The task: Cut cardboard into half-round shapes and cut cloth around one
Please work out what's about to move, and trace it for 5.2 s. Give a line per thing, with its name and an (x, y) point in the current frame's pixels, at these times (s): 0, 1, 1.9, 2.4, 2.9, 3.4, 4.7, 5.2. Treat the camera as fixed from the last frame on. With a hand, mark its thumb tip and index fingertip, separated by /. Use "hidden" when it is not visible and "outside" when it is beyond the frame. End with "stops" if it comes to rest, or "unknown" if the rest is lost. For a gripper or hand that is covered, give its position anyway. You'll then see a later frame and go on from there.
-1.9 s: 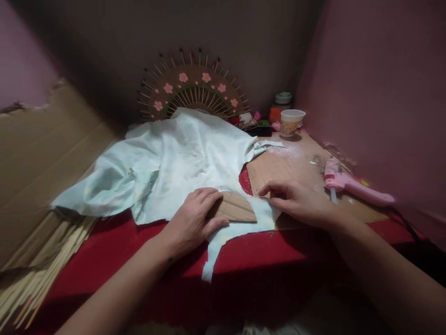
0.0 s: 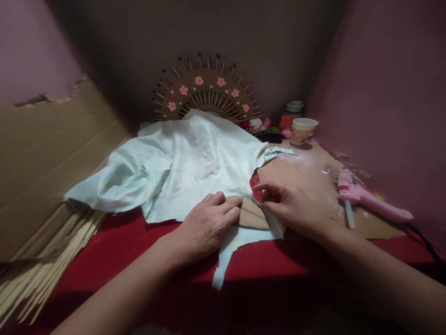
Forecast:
pale mint cloth: (197, 169) (193, 170) (195, 170) (195, 170) (193, 171) (190, 169) (211, 167) (207, 165)
half-round cardboard piece: (249, 215) (249, 215) (244, 214) (223, 211) (218, 211) hidden hidden hidden
scissors with yellow and red handles: hidden hidden hidden hidden hidden hidden (151, 194) (127, 206)
left hand: (230, 219)/(236, 223) (229, 220)/(234, 224) (230, 220)/(244, 215) (171, 206)/(172, 215) (155, 211)/(147, 188) (145, 187)/(146, 173) (157, 156)/(165, 156) (171, 193)/(169, 182)
right hand: (264, 202)/(253, 192) (268, 205)/(253, 198) (251, 218)/(238, 220) (233, 225)/(224, 221) (220, 232)/(224, 226) (200, 233)/(211, 226) (206, 224)/(211, 228) (203, 226)/(211, 227)

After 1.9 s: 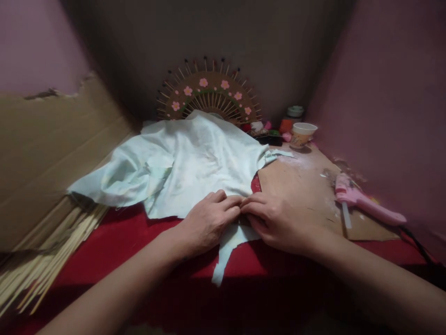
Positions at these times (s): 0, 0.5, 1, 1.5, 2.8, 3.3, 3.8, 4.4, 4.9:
pale mint cloth: (199, 167) (199, 167) (195, 169) (193, 167) (213, 166) (209, 164) stops
half-round cardboard piece: (244, 212) (224, 208) (219, 209) hidden hidden hidden (214, 213) (213, 217) (212, 216)
scissors with yellow and red handles: hidden hidden hidden hidden (153, 190) (130, 201) (96, 217) (158, 301) (166, 280)
left hand: (230, 218)/(244, 214) (174, 201)/(174, 211) (157, 206)/(150, 184) (149, 182)/(150, 169) (161, 153)/(169, 154) (172, 190)/(171, 179) (101, 234)/(82, 242) outside outside
right hand: (251, 216)/(239, 218) (233, 222)/(225, 219) (220, 229)/(224, 224) (200, 230)/(211, 223) (206, 221)/(212, 225) (204, 223)/(212, 224) (220, 212)/(218, 214) (219, 219)/(214, 219) (219, 224)/(212, 220)

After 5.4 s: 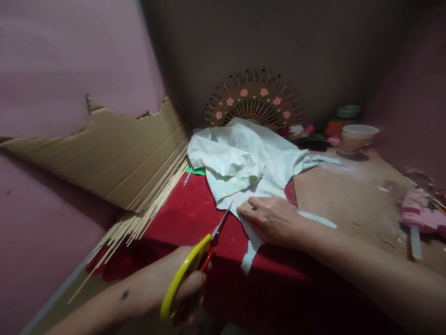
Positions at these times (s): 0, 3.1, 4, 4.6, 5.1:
half-round cardboard piece: (243, 209) (245, 207) (258, 207) (269, 212) (269, 212)
scissors with yellow and red handles: (208, 245) hidden (196, 215) (209, 207) (213, 206)
right hand: (249, 218)/(246, 215) (260, 213)/(256, 217) (269, 230)/(268, 236) (257, 252)/(249, 246) (259, 246)/(249, 240)

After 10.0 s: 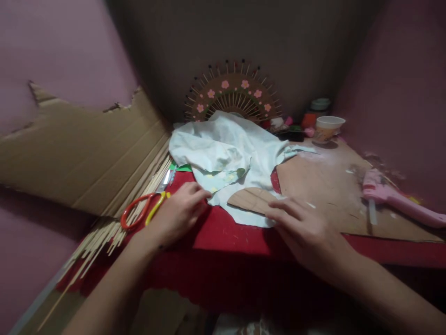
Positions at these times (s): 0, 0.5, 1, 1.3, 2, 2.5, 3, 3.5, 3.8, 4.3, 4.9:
half-round cardboard piece: (254, 200) (251, 199) (254, 198) (257, 195) (265, 197) (261, 198) (260, 197) (258, 193) (259, 193) (261, 193) (267, 192)
left hand: (207, 202)/(212, 198) (227, 212)/(229, 211) (237, 203)/(238, 207) (242, 197)/(242, 201) (247, 201)/(249, 203) (242, 195)/(251, 190) (248, 211)/(251, 209) (246, 207)/(245, 207) (247, 204)/(244, 205) (251, 205)/(248, 207) (255, 207)/(252, 206)
right hand: (281, 221)/(267, 217) (266, 225)/(260, 222) (259, 217)/(254, 209) (269, 211)/(254, 189) (267, 236)/(249, 216) (256, 234)/(244, 212) (256, 228)/(242, 215) (265, 214)/(256, 213) (269, 209)/(266, 210) (277, 205)/(265, 191) (259, 210)/(254, 207)

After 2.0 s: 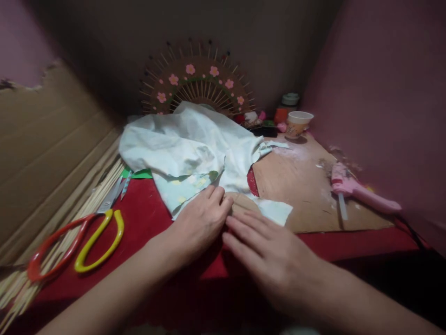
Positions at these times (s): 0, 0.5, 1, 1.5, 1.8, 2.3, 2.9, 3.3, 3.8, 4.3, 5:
pale mint cloth: (195, 156) (195, 154) (195, 156) (195, 154) (194, 154) (195, 154) (194, 156) (197, 160) (201, 160) (205, 164) (197, 151)
half-round cardboard piece: (242, 203) (238, 204) (236, 203) (234, 199) (235, 198) (237, 198) (243, 199) (244, 201) (255, 199) (266, 195) (259, 144)
scissors with yellow and red handles: (96, 223) (96, 223) (96, 223) (96, 223) (96, 223) (96, 223) (96, 223) (96, 223) (96, 223) (96, 223) (152, 246)
left hand: (222, 211)/(224, 213) (215, 206)/(225, 199) (222, 225)/(227, 220) (221, 219)/(220, 217) (222, 215)/(218, 216) (227, 217)/(223, 218) (231, 220)/(227, 218) (238, 238)/(241, 226) (233, 232)/(235, 217) (165, 206)/(168, 199) unknown
right hand: (246, 257)/(223, 236) (233, 254)/(218, 227) (233, 247)/(216, 232) (242, 227)/(233, 226) (246, 219)/(244, 219) (255, 213)/(241, 198) (234, 231)/(229, 225) (246, 199)/(246, 198) (255, 198)/(255, 190) (267, 196)/(269, 185) (257, 142)/(254, 133)

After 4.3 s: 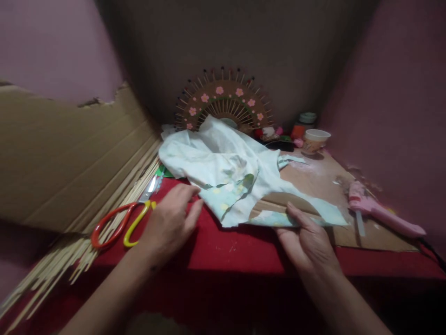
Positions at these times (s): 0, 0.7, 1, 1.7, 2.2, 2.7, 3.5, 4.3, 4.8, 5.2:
pale mint cloth: (226, 170) (217, 157) (216, 157) (219, 157) (219, 159) (221, 159) (222, 160) (219, 161) stops
half-round cardboard piece: (282, 203) (278, 155) (276, 156) (279, 160) (278, 162) (280, 165) stops
scissors with yellow and red handles: (138, 209) (184, 233) (213, 248) (246, 231) (246, 232) (254, 235) (254, 236) (238, 251) (241, 235) (240, 238)
right hand: (285, 202)/(287, 194) (279, 154)/(277, 146) (281, 154)/(275, 146) (286, 156)/(280, 146) (284, 158)/(279, 149) (287, 162)/(283, 153) (284, 167)/(282, 155) (282, 163)/(279, 151) (281, 165)/(274, 156) (283, 165)/(278, 153)

